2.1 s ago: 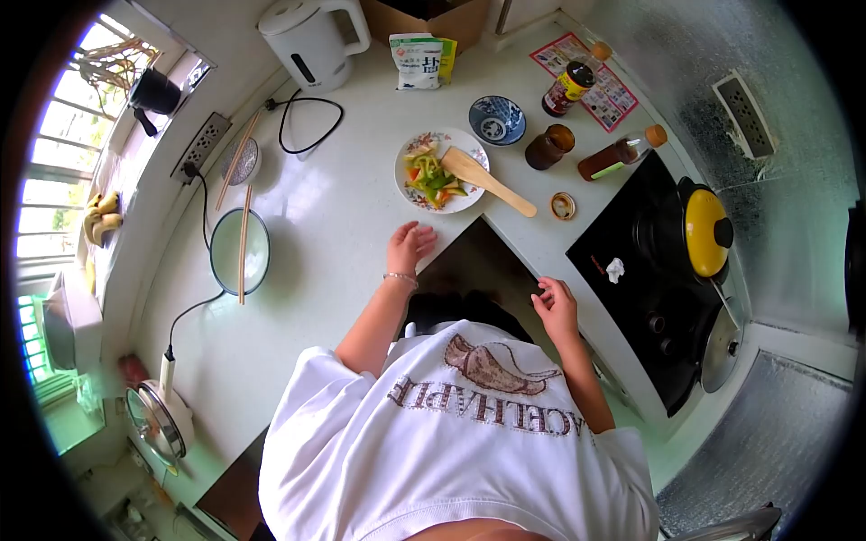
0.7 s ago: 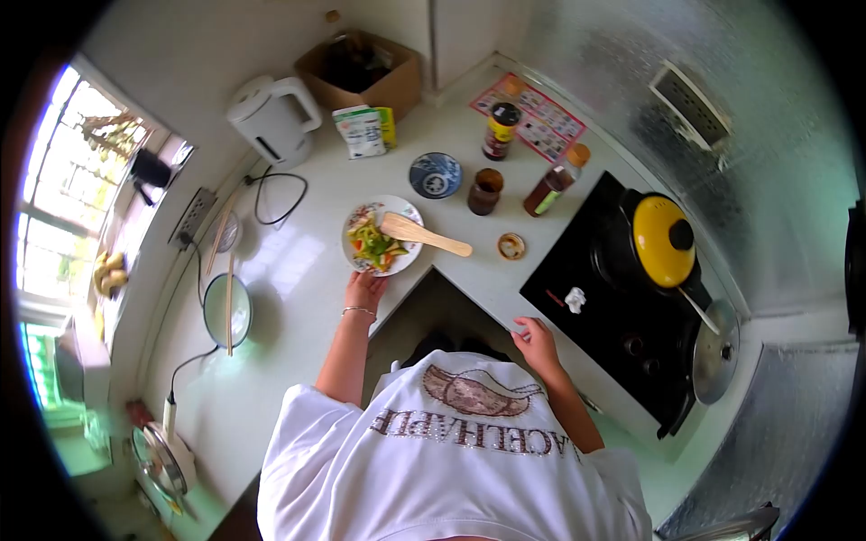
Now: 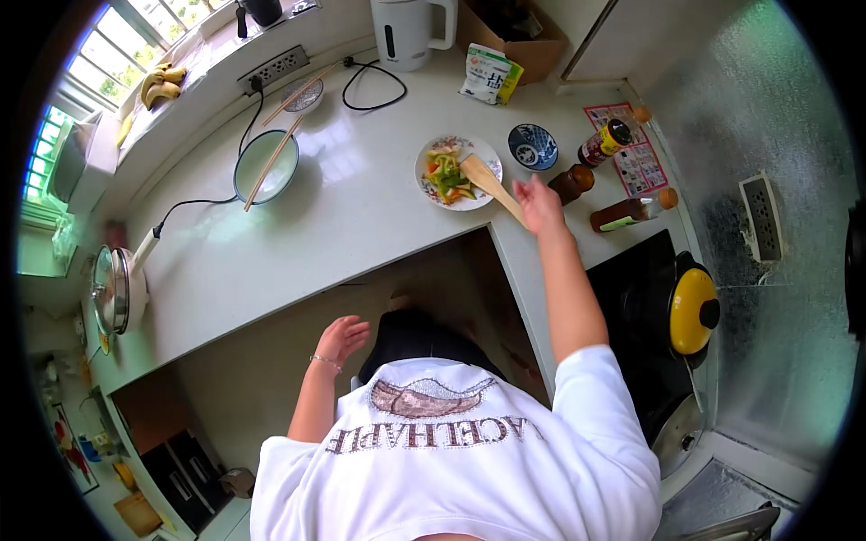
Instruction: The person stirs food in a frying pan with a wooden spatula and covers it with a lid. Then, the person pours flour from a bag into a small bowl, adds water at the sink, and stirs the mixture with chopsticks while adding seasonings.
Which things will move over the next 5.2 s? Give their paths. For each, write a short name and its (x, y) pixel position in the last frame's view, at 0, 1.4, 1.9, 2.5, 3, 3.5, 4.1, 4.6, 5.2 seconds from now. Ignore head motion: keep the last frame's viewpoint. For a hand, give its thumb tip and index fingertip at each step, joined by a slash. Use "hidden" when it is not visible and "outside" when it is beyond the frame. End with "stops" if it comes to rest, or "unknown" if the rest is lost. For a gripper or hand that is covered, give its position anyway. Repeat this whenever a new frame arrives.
small blue patterned bowl: (533, 146) (311, 360) (232, 386) (193, 377) (232, 384) (254, 396) (254, 396) (303, 389) (275, 433)
brown cabinet door with white inside: hidden hidden hidden (431, 254) (463, 296) (489, 304) stops
brown cabinet door with white inside: hidden hidden hidden hidden hidden hidden (283, 309) (316, 365) (255, 370)
left hand: (350, 317)/(361, 317) (254, 438)/(242, 381) (229, 401)/(238, 389) (199, 389)/(206, 376) (229, 389)/(241, 378) (245, 396)/(260, 384) (236, 394)/(249, 378) (280, 394)/(291, 379) (263, 429)/(271, 413)
right hand: (537, 178)/(528, 180) (288, 387)/(271, 370) (305, 338)/(310, 343) (362, 281)/(353, 279) (427, 365)/(437, 364) (466, 387)/(483, 381) (333, 314)/(332, 296) (341, 408)/(335, 405) (308, 448)/(291, 438)

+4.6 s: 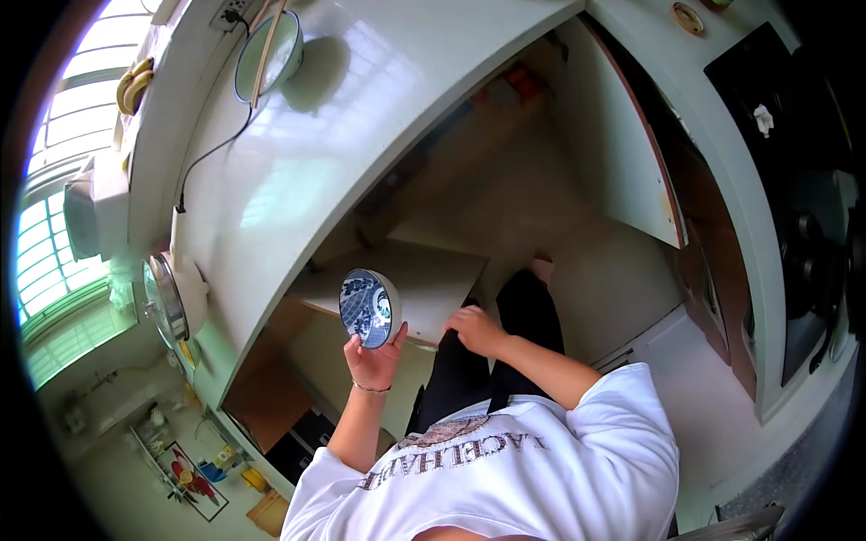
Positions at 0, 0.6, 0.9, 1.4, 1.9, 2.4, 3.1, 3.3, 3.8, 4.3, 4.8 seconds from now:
small blue patterned bowl: (369, 308) (368, 373) (354, 393) (359, 353) (357, 292) (319, 300) (269, 311) (237, 303) (240, 264) stops
green and white flour bag: hidden hidden hidden hidden hidden hidden (434, 236) (344, 336) (259, 377) (245, 373) (202, 312)
brown cabinet door with white inside: (413, 281) (342, 317) stops
left hand: (358, 336)/(372, 307) (359, 392)/(368, 367) (344, 413)/(351, 388) (351, 375)/(357, 342) (345, 314)/(354, 284) unknown
right hand: (462, 332)/(451, 330) (430, 398)/(406, 391) (440, 347)/(424, 331) (488, 110)/(500, 93) (491, 64)/(497, 56) (501, 76)/(501, 67) (472, 208)/(467, 197) (352, 301)/(356, 289) (262, 396)/(264, 376) (240, 387)/(249, 372) (198, 290)/(190, 285)

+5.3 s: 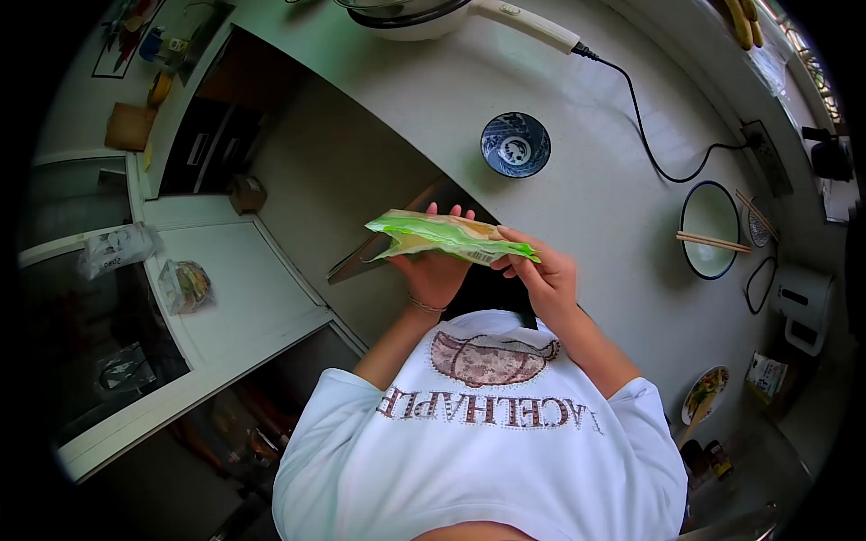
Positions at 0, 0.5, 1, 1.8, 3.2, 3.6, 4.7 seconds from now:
green and white flour bag: (449, 237) (393, 198) (404, 195) (429, 180) (460, 120) (470, 117) (471, 121)
left hand: (385, 251)/(440, 206) (332, 222)/(371, 177) (327, 207)/(367, 176) (406, 227)/(428, 189) (411, 130)/(406, 119) (421, 122)/(415, 111) (427, 125)/(421, 111)
right hand: (515, 255)/(509, 228) (453, 211)/(455, 190) (441, 253)/(438, 242) (465, 233)/(473, 218) (512, 174)/(515, 166) (522, 168)/(525, 162) (522, 173)/(525, 164)

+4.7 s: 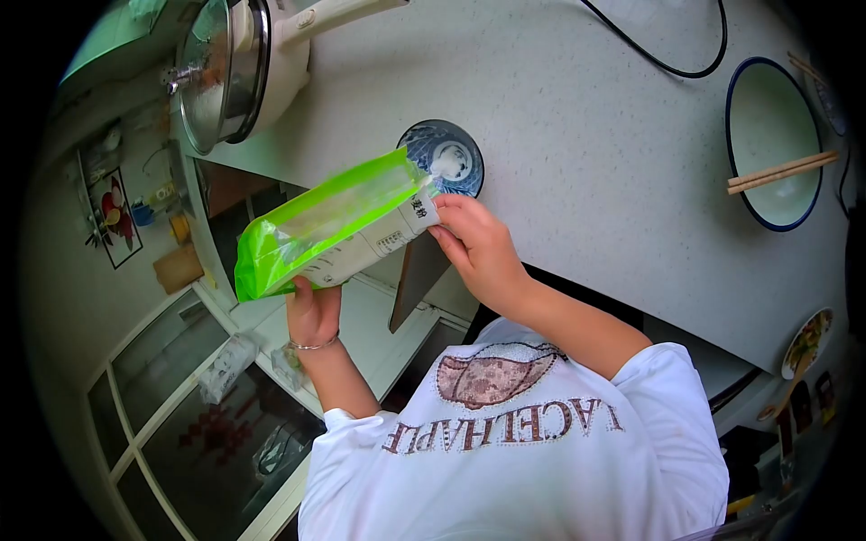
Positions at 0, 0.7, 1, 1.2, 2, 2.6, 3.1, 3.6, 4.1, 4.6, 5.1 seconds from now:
green and white flour bag: (338, 226) (340, 217) (341, 214) (341, 223) (331, 216) (338, 231) (343, 237) (344, 246) (344, 241) (339, 242) (313, 287)
left hand: (297, 281)/(303, 236) (300, 274)/(302, 228) (299, 275)/(302, 227) (301, 277)/(303, 229) (291, 280)/(300, 230) (304, 289)/(315, 241) (308, 295)/(310, 243) (313, 302)/(306, 249) (311, 294)/(306, 245) (311, 297)/(318, 240) (357, 298)/(356, 252)
right hand: (439, 233)/(436, 218) (445, 226)/(444, 210) (443, 232)/(443, 216) (445, 232)/(442, 218) (434, 224)/(433, 209) (435, 242)/(431, 227) (443, 239)/(438, 225) (442, 238)/(439, 223) (443, 236)/(440, 222) (433, 247)/(428, 234) (358, 346)/(320, 336)

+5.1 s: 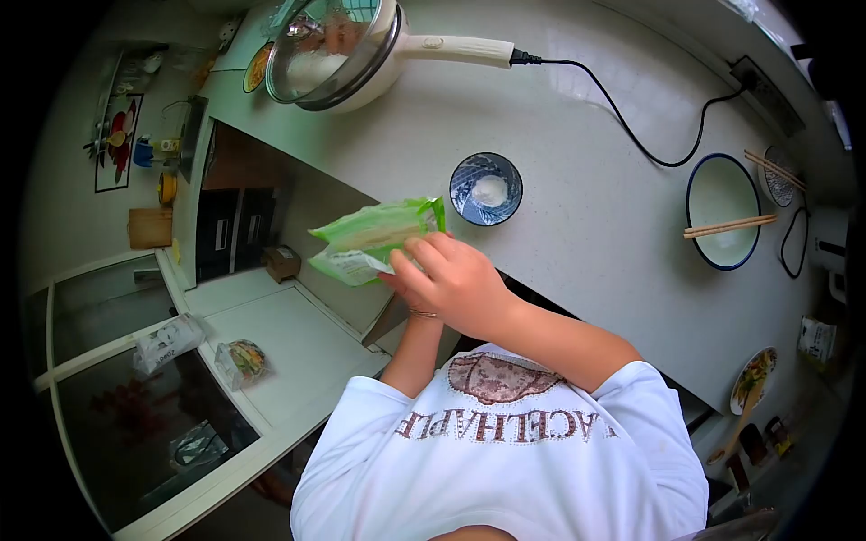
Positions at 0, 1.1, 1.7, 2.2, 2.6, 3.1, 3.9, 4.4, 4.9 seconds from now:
green and white flour bag: (375, 238) (428, 246) (440, 293) (445, 351) (506, 374) (640, 347) (696, 300) hidden hidden
brown cabinet door with white inside: (386, 319) (386, 319) (386, 319) (386, 319) (386, 319) (386, 319) (437, 277) (444, 298) (462, 298)
left hand: (391, 271)/(400, 235) (417, 274)/(453, 240) (433, 301)/(479, 268) (432, 337)/(471, 335) (481, 353)/(489, 346) (462, 344)/(461, 341) (394, 324)/(386, 315) (409, 349)/(405, 334) (454, 354)/(446, 342)
right hand: (423, 283)/(406, 256) (484, 262)/(478, 218) (487, 356)/(502, 354) (444, 402)/(459, 394) (515, 400)/(513, 397) (639, 366)/(639, 362) (697, 321)/(711, 318) (602, 420)/(614, 415) (628, 469)/(631, 468)

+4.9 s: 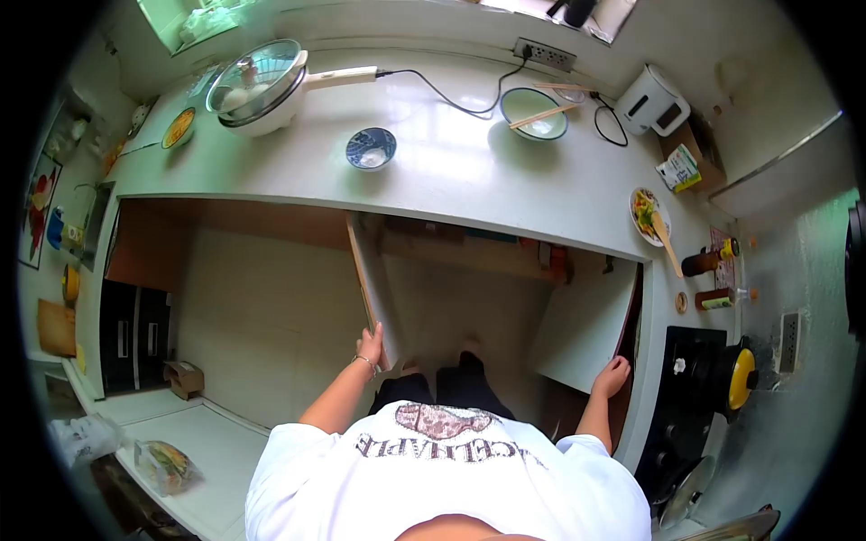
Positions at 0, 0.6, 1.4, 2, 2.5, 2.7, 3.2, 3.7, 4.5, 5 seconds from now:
small blue patterned bowl: (371, 149) (371, 149) (371, 149) (371, 149) (373, 150) (362, 153) (212, 232) (213, 215) (229, 193) (206, 215)
pair of wooden chopsticks: (543, 115) (543, 115) (543, 115) (543, 115) (543, 115) (543, 115) (543, 115) (543, 115) (540, 109) (328, 70)
brown cabinet door with white inside: (589, 325) (578, 324) (560, 257) (544, 248) hidden hidden hidden hidden hidden hidden
brown cabinet door with white inside: (371, 287) (413, 277) (450, 236) (430, 238) hidden hidden hidden hidden hidden hidden
left hand: (382, 323)/(370, 329) (437, 298)/(432, 316) (489, 259)/(491, 251) (477, 261)/(466, 242) (336, 329)/(332, 322) (289, 327)/(287, 321) (185, 246)/(213, 232) (196, 227)/(220, 208) (221, 197)/(242, 184) (189, 224)/(206, 209)
right hand: (616, 356)/(618, 359) (593, 345)/(577, 350) (533, 262)/(533, 249) (515, 256)/(509, 253) (386, 156)/(389, 155) (372, 161)/(371, 155) (225, 213)/(228, 211) (414, 136)/(416, 134) (539, 111)/(536, 107) (345, 57)/(340, 48)

